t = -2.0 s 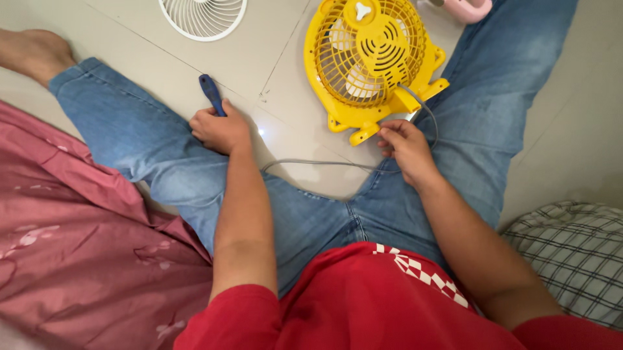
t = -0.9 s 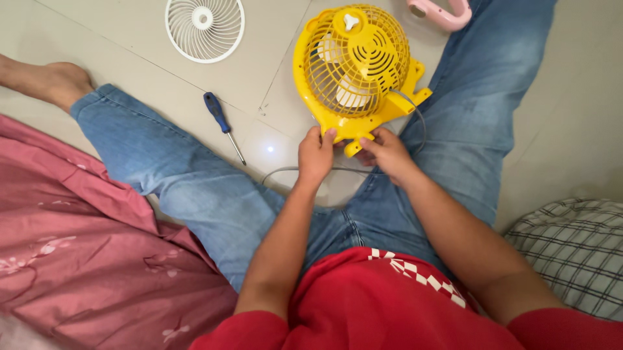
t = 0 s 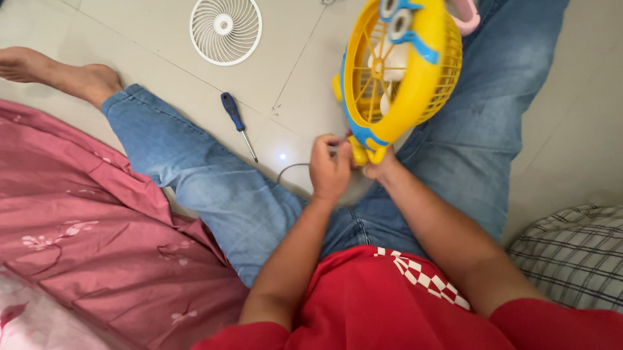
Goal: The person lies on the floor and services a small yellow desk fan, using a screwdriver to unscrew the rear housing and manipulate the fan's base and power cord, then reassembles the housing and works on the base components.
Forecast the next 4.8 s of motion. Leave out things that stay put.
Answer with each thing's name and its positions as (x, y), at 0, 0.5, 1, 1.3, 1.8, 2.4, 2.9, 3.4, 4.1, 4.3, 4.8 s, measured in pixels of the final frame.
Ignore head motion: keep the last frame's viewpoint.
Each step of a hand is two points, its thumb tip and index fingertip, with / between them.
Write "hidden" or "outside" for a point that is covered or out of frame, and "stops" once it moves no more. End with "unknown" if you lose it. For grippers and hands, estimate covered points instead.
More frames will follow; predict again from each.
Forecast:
yellow and blue desk fan: (399, 68) (404, 77) (392, 72) (392, 71) (392, 82) (405, 85) (414, 67) (412, 65) (394, 85) (366, 116) (385, 117)
left hand: (348, 144)/(338, 140) (342, 136)/(351, 137) (369, 139)/(353, 126) (364, 133)/(372, 134) (331, 121)/(340, 125) (316, 122)/(335, 112) (339, 119)/(361, 112) (345, 121)/(364, 117) (333, 118)/(345, 119) (316, 118)/(325, 117) (319, 114)/(319, 108)
right hand: (369, 126)/(353, 134) (362, 135)/(349, 143) (360, 127)/(348, 131) (392, 132)/(379, 131) (382, 155)/(385, 123) (344, 167)/(365, 123) (354, 133)/(360, 90) (368, 149)/(368, 106) (392, 135)/(402, 109) (385, 124)/(398, 91) (418, 73)/(413, 80)

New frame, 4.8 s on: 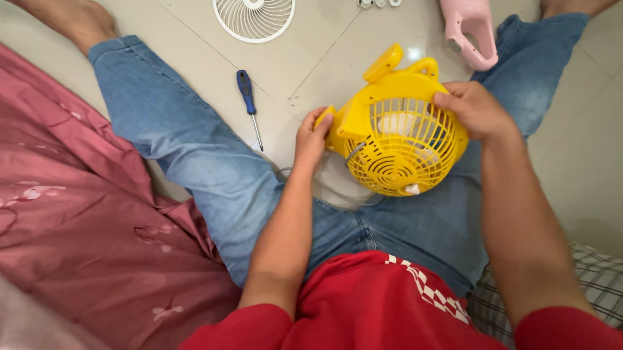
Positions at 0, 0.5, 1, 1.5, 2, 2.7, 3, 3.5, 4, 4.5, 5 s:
yellow and blue desk fan: (397, 131) (379, 139) (373, 142) (379, 139) stops
blue-handled screwdriver: (250, 107) (250, 107) (250, 107) (270, 93) (439, 128) (390, 51) (382, 53) (374, 49) stops
left hand: (329, 116)/(327, 110) (322, 124)/(312, 129) (282, 120)/(264, 114) (267, 108)/(261, 109) (393, 142)/(382, 125) (360, 113)/(337, 100) stops
right hand: (433, 97)/(425, 103) (416, 100)/(409, 100) (420, 108)/(416, 108) (453, 115)/(449, 112) (457, 128)/(475, 110) (393, 48)/(408, 29) (383, 58)/(397, 33) (370, 47)/(390, 34) (383, 51)/(386, 38) (384, 43)/(386, 26) (372, 43)/(384, 33)

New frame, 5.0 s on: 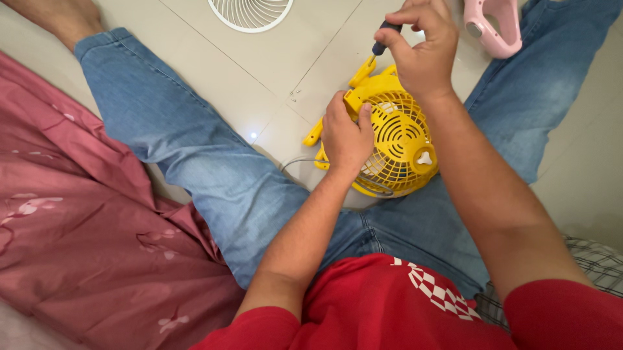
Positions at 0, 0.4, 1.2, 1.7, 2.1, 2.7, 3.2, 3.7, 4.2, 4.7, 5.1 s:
yellow and blue desk fan: (386, 135) (386, 135) (385, 135) (385, 136) (385, 135) (388, 135) (383, 134) (371, 132) (368, 128) (355, 132) (369, 139)
blue-handled screwdriver: (383, 43) (383, 43) (381, 42) (382, 43) (383, 40) (402, 23) (447, 69) (436, 88) (438, 99) stops
left hand: (368, 107)/(343, 91) (368, 107)/(343, 92) (368, 107)/(343, 91) (368, 107)/(343, 92) (368, 107)/(343, 91) (367, 108)/(343, 93) (332, 142)/(302, 139) (315, 151)/(317, 151) (314, 142)/(314, 132) (313, 142)/(312, 128) (367, 187)/(359, 151)
right hand: (380, 31)/(394, 19) (388, 35)/(397, 13) (375, 36)/(390, 20) (374, 37)/(391, 23) (381, 38)/(396, 15) (447, 14)/(445, 5) (461, 85)/(466, 67) (432, 91)/(446, 83) (425, 98)/(419, 105) (412, 105)/(397, 109) (407, 96)/(379, 99)

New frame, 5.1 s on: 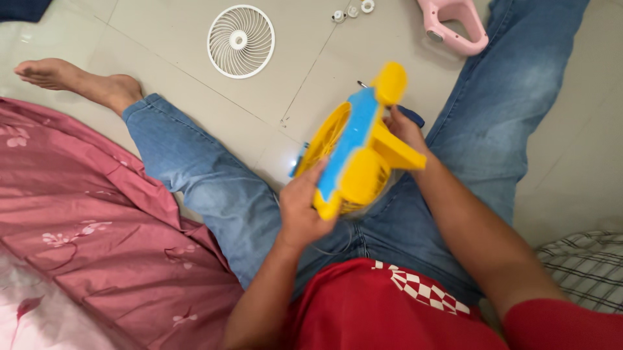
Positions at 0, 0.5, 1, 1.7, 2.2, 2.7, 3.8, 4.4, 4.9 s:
yellow and blue desk fan: (352, 151) (331, 188) (329, 184) (333, 186) (332, 186) (340, 186) (333, 190) stops
blue-handled screwdriver: (401, 110) (401, 110) (401, 110) (401, 110) (401, 110) (401, 110) (387, 129) (380, 128) (384, 125)
left hand: (340, 193)/(324, 161) (353, 234)/(367, 209) (400, 183)/(372, 133) (420, 161)/(407, 116) (404, 158)/(396, 116) (389, 171)/(386, 120) (348, 174)/(332, 138) (349, 176)/(334, 138) (349, 175)/(338, 138)
right hand: (392, 106)/(368, 113) (392, 124)/(378, 136) (394, 118)/(374, 123) (422, 158)/(406, 118) (392, 120)/(375, 122) (397, 131)/(382, 126) (393, 135)/(386, 122) (382, 135)/(378, 122) (388, 132)/(382, 117)

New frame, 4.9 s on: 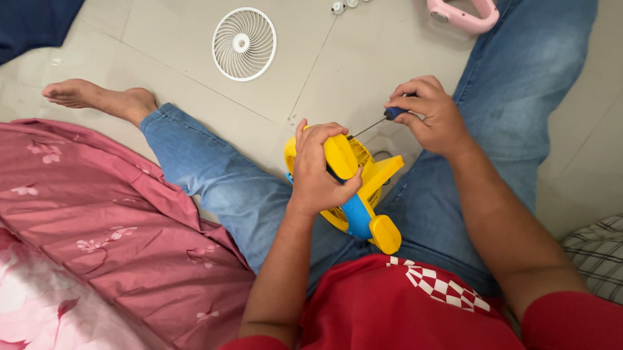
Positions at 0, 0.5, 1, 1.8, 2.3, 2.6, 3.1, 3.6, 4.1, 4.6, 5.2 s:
blue-handled screwdriver: (389, 115) (386, 116) (390, 115) (390, 115) (391, 115) (387, 116) (386, 116) (378, 117) (377, 119) (374, 120) (388, 111)
left hand: (356, 168)/(341, 132) (358, 169)/(343, 133) (363, 169)/(347, 131) (364, 168)/(348, 130) (365, 168)/(349, 130) (365, 167)/(348, 128) (369, 165)/(353, 128) stops
right hand: (396, 121)/(388, 106) (395, 124)/(387, 107) (400, 123)/(393, 110) (393, 118)/(390, 106) (392, 120)/(391, 107) (394, 128)/(381, 111) (401, 123)/(385, 109) (400, 123)/(386, 101) (398, 123)/(387, 102) (392, 128)/(386, 101) (392, 114)/(408, 97)

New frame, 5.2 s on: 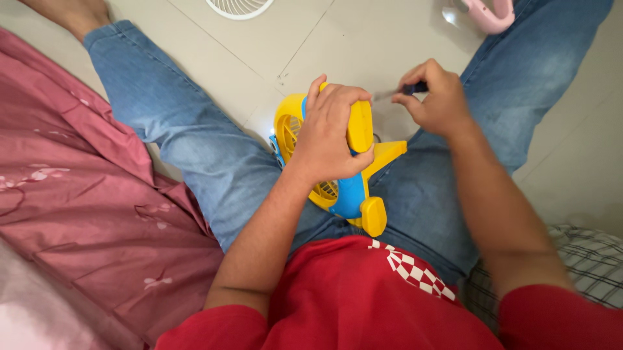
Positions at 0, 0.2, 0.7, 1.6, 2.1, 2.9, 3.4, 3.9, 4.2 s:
yellow and blue desk fan: (329, 157) (331, 157) (344, 143) (351, 140) (355, 139) (364, 119) (390, 72) (371, 64) (351, 94)
blue-handled screwdriver: (407, 89) (417, 80) (410, 74) stops
left hand: (369, 143)/(366, 98) (368, 144)/(367, 98) (417, 122)/(420, 72) (466, 136)/(455, 76) (307, 114)/(275, 89) (298, 134)/(308, 133) (338, 134)/(340, 140) (318, 117)/(337, 120) (296, 104)/(318, 95)
right hand: (392, 98)/(413, 82) (405, 90)/(422, 83) (432, 55)/(417, 63) (446, 77)/(421, 82) (433, 82)/(417, 95) (441, 93)/(427, 99) (469, 66)/(478, 71) (370, 125)/(392, 117) (341, 176)/(344, 162)

